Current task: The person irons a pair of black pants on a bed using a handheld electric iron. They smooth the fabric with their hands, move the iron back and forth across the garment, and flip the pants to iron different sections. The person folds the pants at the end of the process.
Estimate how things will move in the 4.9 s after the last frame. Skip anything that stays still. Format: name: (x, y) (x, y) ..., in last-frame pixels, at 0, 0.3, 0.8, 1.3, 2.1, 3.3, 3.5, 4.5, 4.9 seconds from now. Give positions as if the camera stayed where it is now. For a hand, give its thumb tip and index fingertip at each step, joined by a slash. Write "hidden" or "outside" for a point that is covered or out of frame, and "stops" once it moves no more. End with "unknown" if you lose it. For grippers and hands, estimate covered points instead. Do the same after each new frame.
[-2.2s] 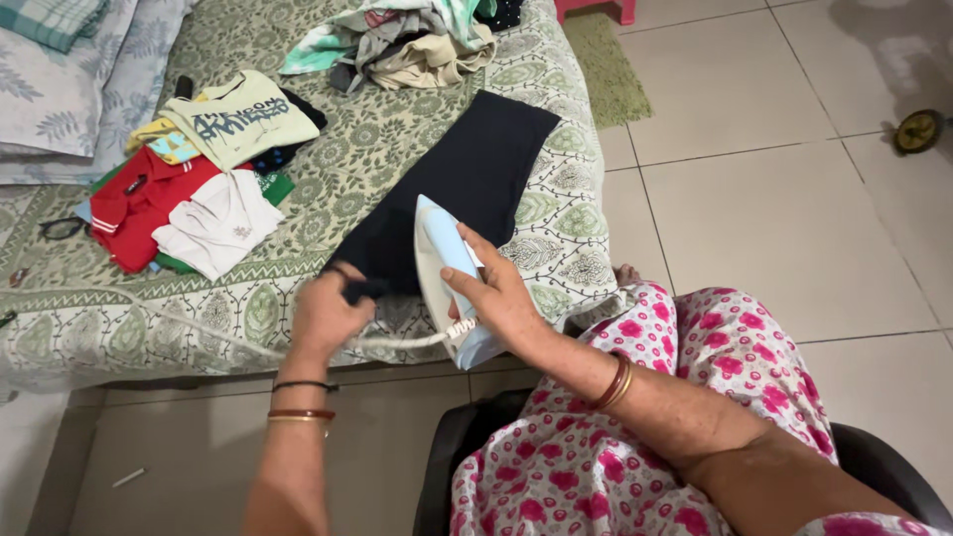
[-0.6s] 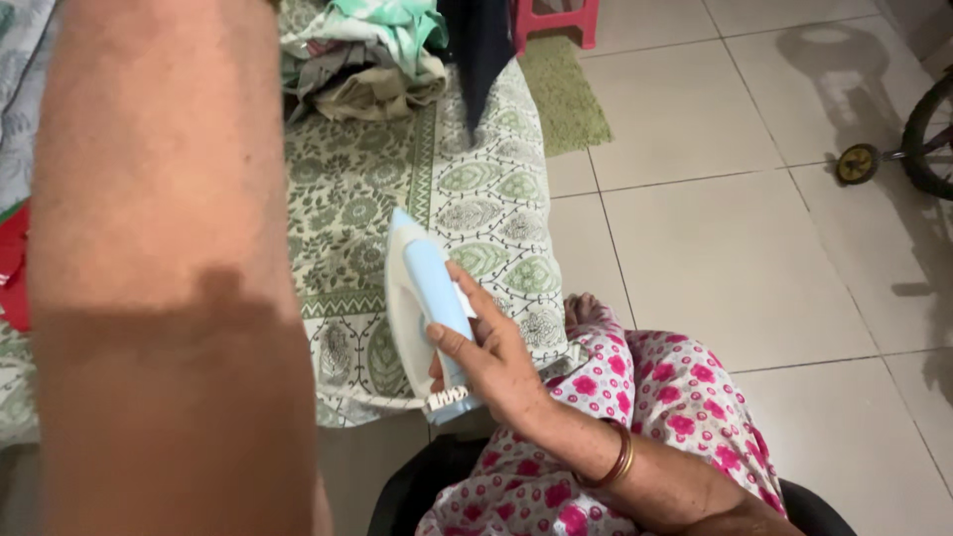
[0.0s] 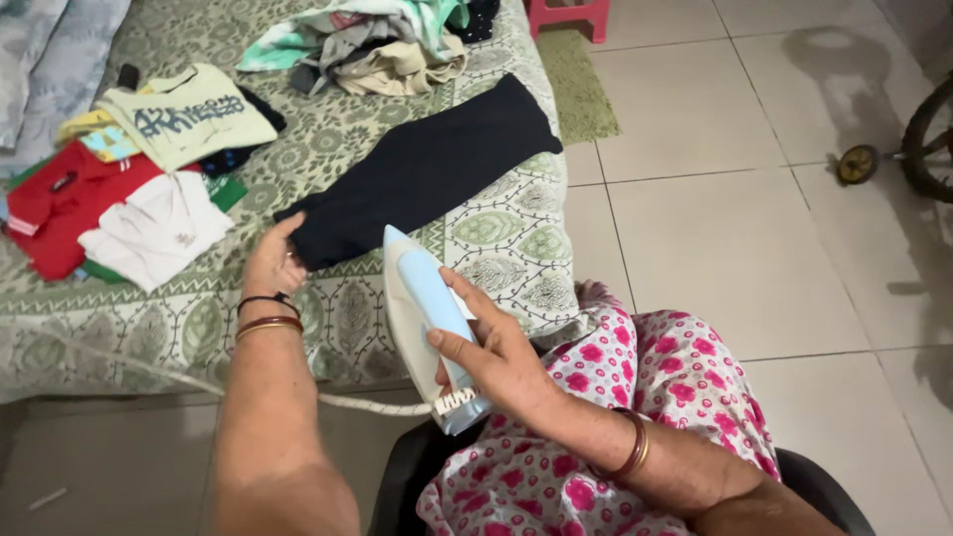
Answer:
light blue and white electric iron: (430, 328) (418, 304) (371, 238) (355, 252) (344, 246) (334, 251) (337, 248) (348, 240) (363, 232)
black pants: (420, 168) (423, 160) (452, 173) (450, 177) (431, 173) (429, 173) (428, 174) (447, 170) (445, 168)
left hand: (321, 218)/(325, 228) (331, 240)/(327, 240) (311, 238)/(309, 240) (317, 245)/(314, 264) (291, 279)/(289, 283) (337, 277)/(322, 278) (333, 276)/(320, 278) (338, 270)/(329, 279) (341, 265)/(329, 271)
right hand: (437, 335)/(445, 270) (426, 310)/(437, 244) (363, 219)/(368, 174) (326, 224)/(327, 206) (312, 211)/(318, 200) (324, 290)/(330, 192) (324, 271)/(341, 197) (350, 239)/(359, 192) (366, 228)/(376, 182)

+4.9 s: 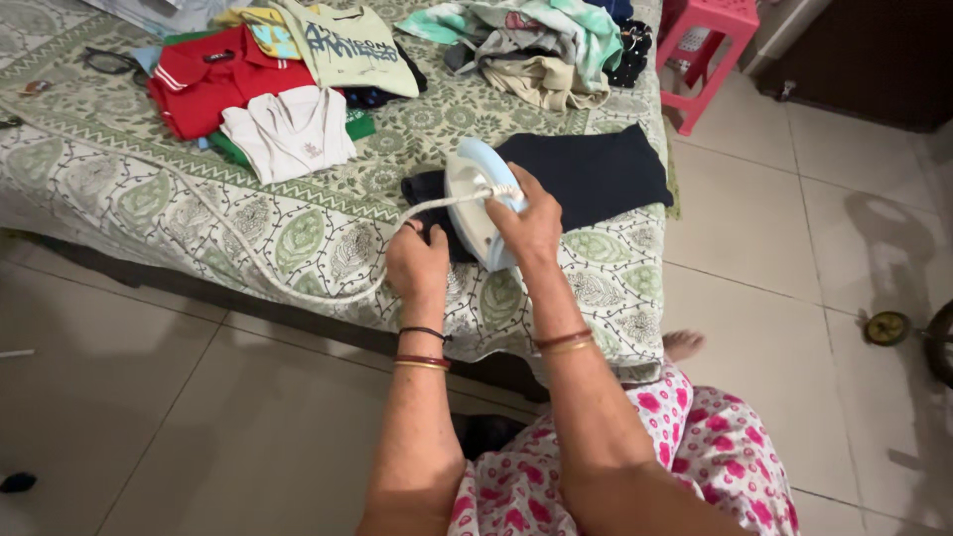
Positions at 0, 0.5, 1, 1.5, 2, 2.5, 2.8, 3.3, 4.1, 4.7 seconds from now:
light blue and white electric iron: (482, 203) (495, 200) (527, 193) (527, 175) (524, 175) (521, 170) (528, 172) (554, 166) (558, 159) (574, 160)
black pants: (551, 179) (546, 176) (499, 196) (500, 197) (498, 198) (505, 192) stops
left hand: (438, 225)/(421, 227) (442, 232)/(433, 202) (442, 235)/(415, 198) (448, 236)/(422, 199) (448, 232)/(426, 205) (448, 236)/(426, 207) (446, 237)/(424, 210) (443, 227)/(430, 202) (446, 224)/(433, 196) (442, 232)/(428, 205)
right hand: (491, 200)/(513, 162) (503, 196)/(524, 160) (539, 190)/(554, 155) (543, 174)/(557, 144) (542, 175)/(555, 145) (539, 172)/(552, 141) (542, 174)/(559, 140) (562, 166)/(585, 136) (569, 159)/(589, 128) (579, 160)/(600, 127)

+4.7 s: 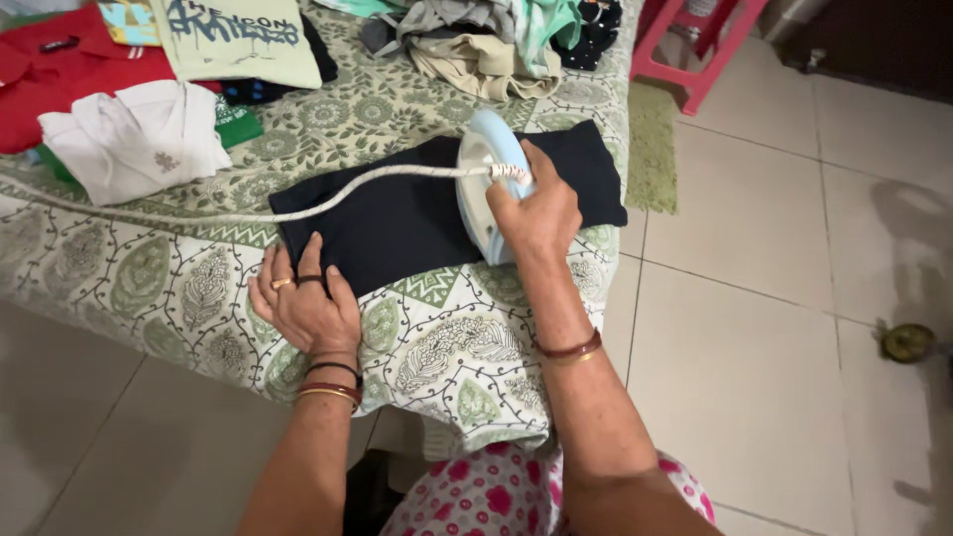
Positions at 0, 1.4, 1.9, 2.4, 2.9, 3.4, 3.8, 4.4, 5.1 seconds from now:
light blue and white electric iron: (493, 183) (522, 188) (521, 191) (522, 197) (522, 218) (517, 219) (513, 235) (529, 212) (538, 198)
black pants: (439, 205) (439, 205) (439, 205) (416, 226) (385, 244) (383, 243) (383, 243) (383, 243) (371, 217)
left hand: (335, 268)/(317, 236) (350, 268)/(332, 238) (348, 276)/(336, 249) (318, 283)/(321, 267) (225, 312)/(216, 286) (405, 323)/(403, 281) (413, 322)/(428, 288) (453, 215)/(451, 201) (513, 141)/(511, 141)
right hand: (497, 185)/(527, 142) (505, 144)/(521, 142) (505, 148)/(512, 144) (502, 152)/(518, 146) (501, 164)/(520, 143) (495, 169)/(509, 166) (515, 220)/(539, 168) (515, 232)/(548, 157) (535, 220)/(560, 151)

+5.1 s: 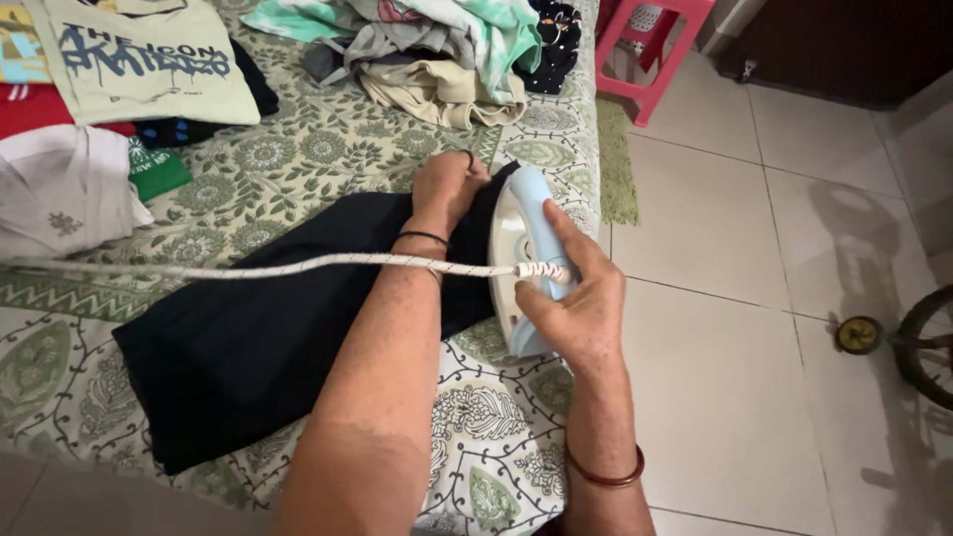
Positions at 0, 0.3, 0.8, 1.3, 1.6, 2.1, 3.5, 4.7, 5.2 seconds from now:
light blue and white electric iron: (530, 261) (497, 283) (511, 243) (527, 231) (560, 234) (461, 255) (399, 265) (502, 246) (522, 243)
black pants: (331, 301) (323, 331) stops
left hand: (485, 173)/(483, 174) (433, 182)/(435, 184) (451, 244)/(448, 217) (494, 274)/(458, 211) (467, 244)/(459, 215) (388, 286)/(351, 248) (357, 281)/(327, 255) stops
right hand: (529, 286)/(550, 204) (514, 308)/(516, 223) (523, 260)/(526, 183) (538, 243)/(539, 170) (561, 248)/(575, 170) (495, 270)/(488, 190) (422, 280)/(414, 198) (527, 262)/(522, 185) (545, 257)/(546, 177)

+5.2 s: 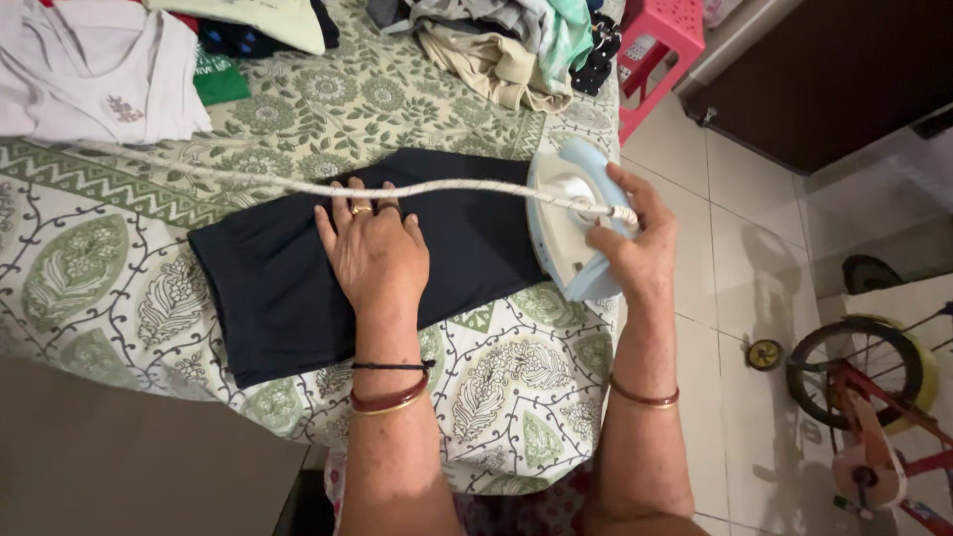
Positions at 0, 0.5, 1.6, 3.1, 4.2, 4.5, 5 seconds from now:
light blue and white electric iron: (576, 220) (590, 211) (475, 210) (358, 344) (292, 295) (296, 300) (294, 303)
black pants: (435, 250) (435, 250) (435, 250) (413, 247) (443, 248) (446, 258) (444, 263)
left hand: (411, 218)/(386, 191) (409, 219)/(383, 191) (415, 222)/(388, 192) (229, 252)/(170, 239) (201, 250)/(221, 259) (246, 272)/(211, 249) (278, 314)/(279, 319)
right hand: (596, 237)/(612, 168) (606, 231)/(623, 168) (500, 227)/(504, 150) (398, 386)/(397, 273) (328, 319)/(307, 218) (324, 318)/(306, 223) (321, 321)/(310, 228)

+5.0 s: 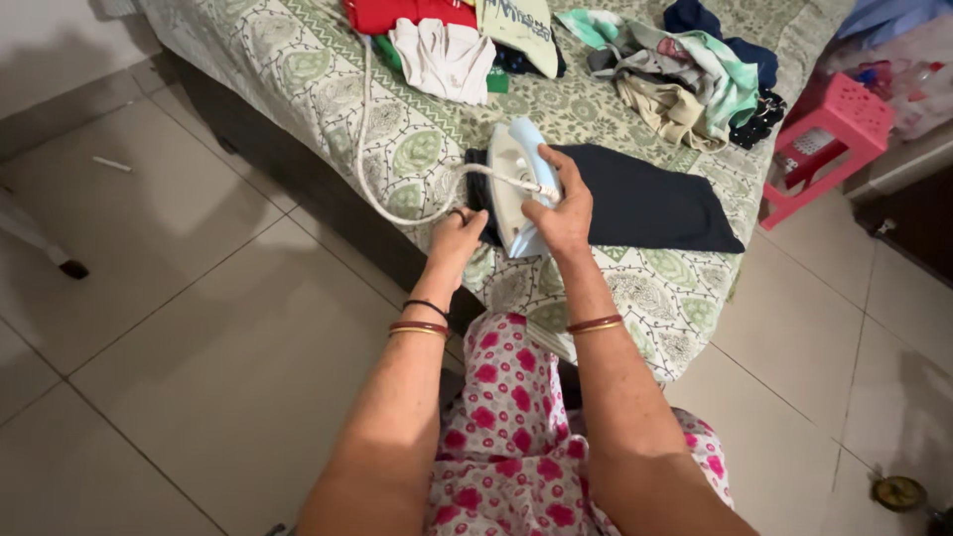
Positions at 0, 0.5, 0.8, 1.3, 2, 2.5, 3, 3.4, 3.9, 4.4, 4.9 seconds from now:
light blue and white electric iron: (520, 188) (518, 198) (522, 201) (584, 197) (553, 187) (568, 184) (565, 169) (600, 182) (635, 200) (655, 200) (690, 218)
black pants: (603, 201) (606, 195) (600, 197) (584, 200) (595, 185) (586, 201) (588, 168) (566, 194) (571, 204) (571, 207) (579, 206)
left hand: (489, 213)/(485, 220) (475, 217)/(463, 224) (469, 221)/(461, 218) (465, 221)/(475, 197) (469, 225)/(469, 196) (448, 239)/(457, 209) (461, 206)/(462, 178) (461, 228)/(465, 195) stops
right hand: (530, 202)/(544, 147) (523, 219)/(541, 162) (526, 218)/(545, 159) (587, 204)/(615, 155) (552, 206)/(572, 150) (577, 223)/(590, 165) (569, 187)/(603, 150) (608, 190)/(643, 161) (643, 207)/(678, 184) (667, 204)/(703, 181) (701, 225)/(730, 201)

